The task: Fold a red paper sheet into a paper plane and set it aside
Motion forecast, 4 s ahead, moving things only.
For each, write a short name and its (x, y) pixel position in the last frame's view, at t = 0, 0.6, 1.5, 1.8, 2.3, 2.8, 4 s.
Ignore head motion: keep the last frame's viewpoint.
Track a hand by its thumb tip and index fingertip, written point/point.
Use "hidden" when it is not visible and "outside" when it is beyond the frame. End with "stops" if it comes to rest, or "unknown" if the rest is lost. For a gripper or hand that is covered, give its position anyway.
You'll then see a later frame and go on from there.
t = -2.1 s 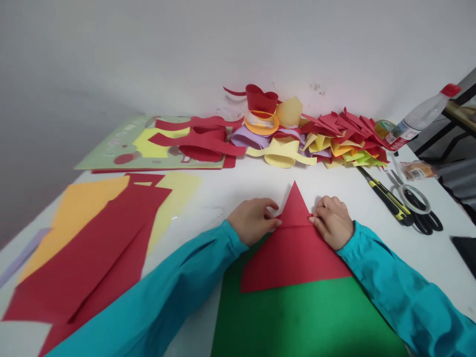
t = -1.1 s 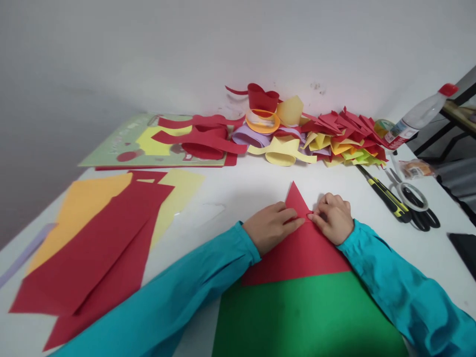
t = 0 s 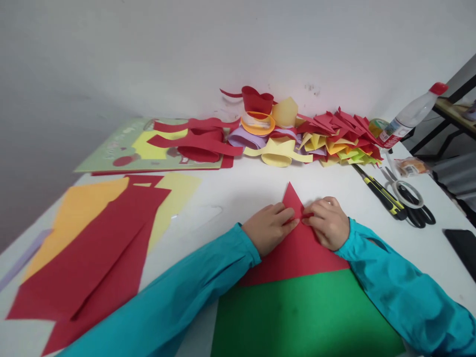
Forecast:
folded red paper sheet: (293, 248) (294, 247) (293, 245) (294, 243) (302, 242) (300, 229) (292, 221)
left hand: (293, 228)/(298, 223) (291, 229)/(292, 225) (265, 229)/(281, 228) (280, 222)/(276, 218) (298, 223)/(283, 211) (306, 215)/(283, 185) (292, 206)/(275, 179)
right hand: (310, 224)/(302, 224) (303, 227)/(293, 225) (311, 221)/(302, 224) (311, 221)/(304, 226) (301, 228)/(301, 197) (298, 214)/(291, 201) (299, 207)/(298, 206)

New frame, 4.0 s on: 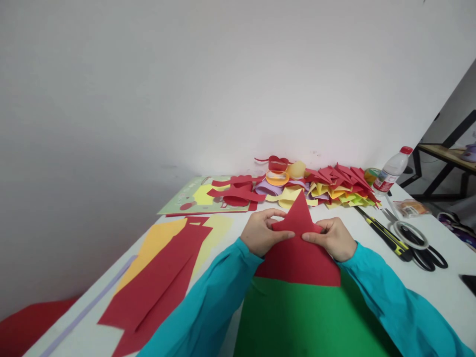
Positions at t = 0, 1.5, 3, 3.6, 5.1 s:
folded red paper sheet: (299, 249) (303, 250) (306, 277) (304, 266) (306, 254)
left hand: (298, 236)/(288, 218) (299, 231)/(300, 248) (285, 211)/(286, 216) (303, 239)/(294, 237) (308, 236)/(305, 231)
right hand: (303, 237)/(304, 238) (302, 233)/(306, 244) (294, 253)/(302, 264) (297, 242)/(306, 250) (306, 233)/(307, 236)

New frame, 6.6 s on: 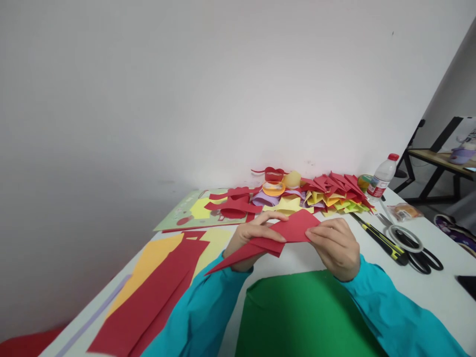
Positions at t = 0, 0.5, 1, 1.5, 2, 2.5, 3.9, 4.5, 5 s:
folded red paper sheet: (286, 232) (303, 259) (305, 264) (306, 260) (305, 262) (306, 261) (312, 264) (312, 266) (307, 265)
left hand: (280, 247)/(288, 245) (294, 279)/(293, 254) (300, 281)/(301, 268) (298, 279)/(304, 268) (295, 287)/(302, 278) (306, 279)/(300, 280) (303, 276)/(308, 268) (302, 277)/(308, 269) (304, 279)/(307, 267)
right hand: (313, 240)/(306, 236) (322, 266)/(317, 264) (320, 283)/(313, 267) (322, 283)/(312, 264) (323, 282)/(313, 271) (324, 284)/(312, 264) (321, 292)/(311, 252) (324, 277)/(311, 255) (311, 284)/(305, 265)

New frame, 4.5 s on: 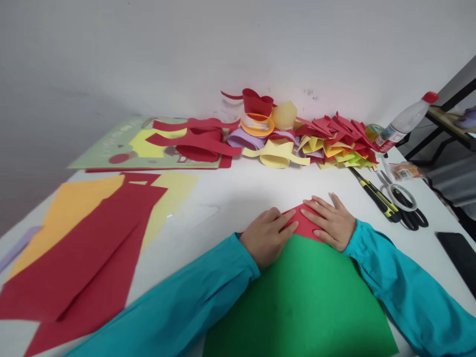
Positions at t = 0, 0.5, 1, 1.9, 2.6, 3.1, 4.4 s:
folded red paper sheet: (302, 221) (297, 221) (302, 219) (299, 220) (295, 220) stops
left hand: (290, 233)/(297, 224) (293, 236)/(297, 223) (293, 236)/(297, 222) (295, 249)/(297, 223) (282, 267)/(290, 225) (298, 273)/(287, 232) (289, 245)/(290, 234)
right hand: (314, 232)/(302, 210) (300, 240)/(294, 220) (307, 228)/(312, 203) (311, 230)/(298, 218) (309, 241)/(295, 234) (304, 241)/(292, 235) (317, 237)/(307, 241)

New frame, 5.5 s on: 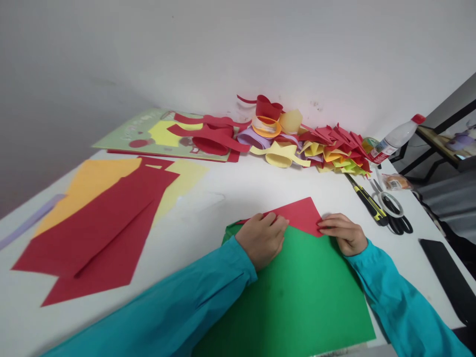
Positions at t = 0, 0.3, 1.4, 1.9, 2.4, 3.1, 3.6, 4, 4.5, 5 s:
folded red paper sheet: (297, 215) (297, 215) (295, 215) (284, 218) (281, 220) (268, 217) (273, 214) (271, 215) (273, 215) (273, 201)
left hand: (285, 235)/(288, 223) (285, 235)/(289, 222) (280, 231)/(288, 221) (277, 222)/(278, 217) (275, 227)/(272, 216) (263, 218)/(261, 222) (266, 221)/(261, 230) (260, 217)/(259, 226) (261, 217)/(259, 225) (250, 206)/(252, 212)
right hand: (333, 234)/(319, 237) (329, 237)/(317, 241) (305, 211)/(303, 202) (287, 218)/(283, 208) (289, 217)/(285, 210) (273, 220)/(269, 222) (270, 226)/(275, 232) (274, 222)/(280, 227) (274, 222)/(285, 229) (290, 208)/(293, 214)

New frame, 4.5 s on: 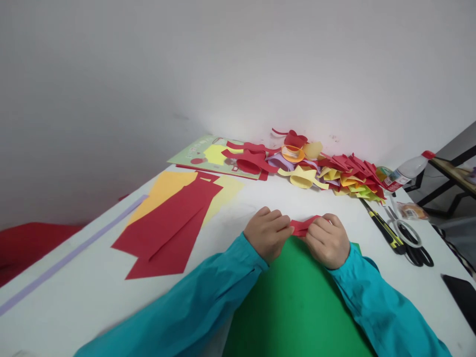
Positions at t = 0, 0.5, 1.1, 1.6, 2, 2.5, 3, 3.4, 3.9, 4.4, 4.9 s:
folded red paper sheet: (300, 227) (300, 215) (295, 206) (295, 224) (295, 228) (297, 225) (301, 215) (300, 215) (302, 218) (309, 234) (301, 272)
left hand: (291, 227)/(288, 235) (284, 217)/(283, 223) (276, 210)/(273, 215) (289, 223)/(288, 228) (297, 240)/(296, 246) (290, 227)/(289, 230) (284, 217)/(272, 224) (285, 218)/(285, 221) (295, 239)/(297, 238) (306, 243)/(305, 224) (309, 240)/(303, 243)
right hand: (301, 233)/(309, 241) (314, 223)/(315, 229) (313, 217)/(322, 216) (303, 226)/(300, 218) (296, 235)/(297, 235) (308, 225)/(303, 221) (318, 217)/(311, 213) (314, 219)/(309, 215) (301, 233)/(296, 226) (317, 232)/(307, 234) (305, 228)/(312, 244)

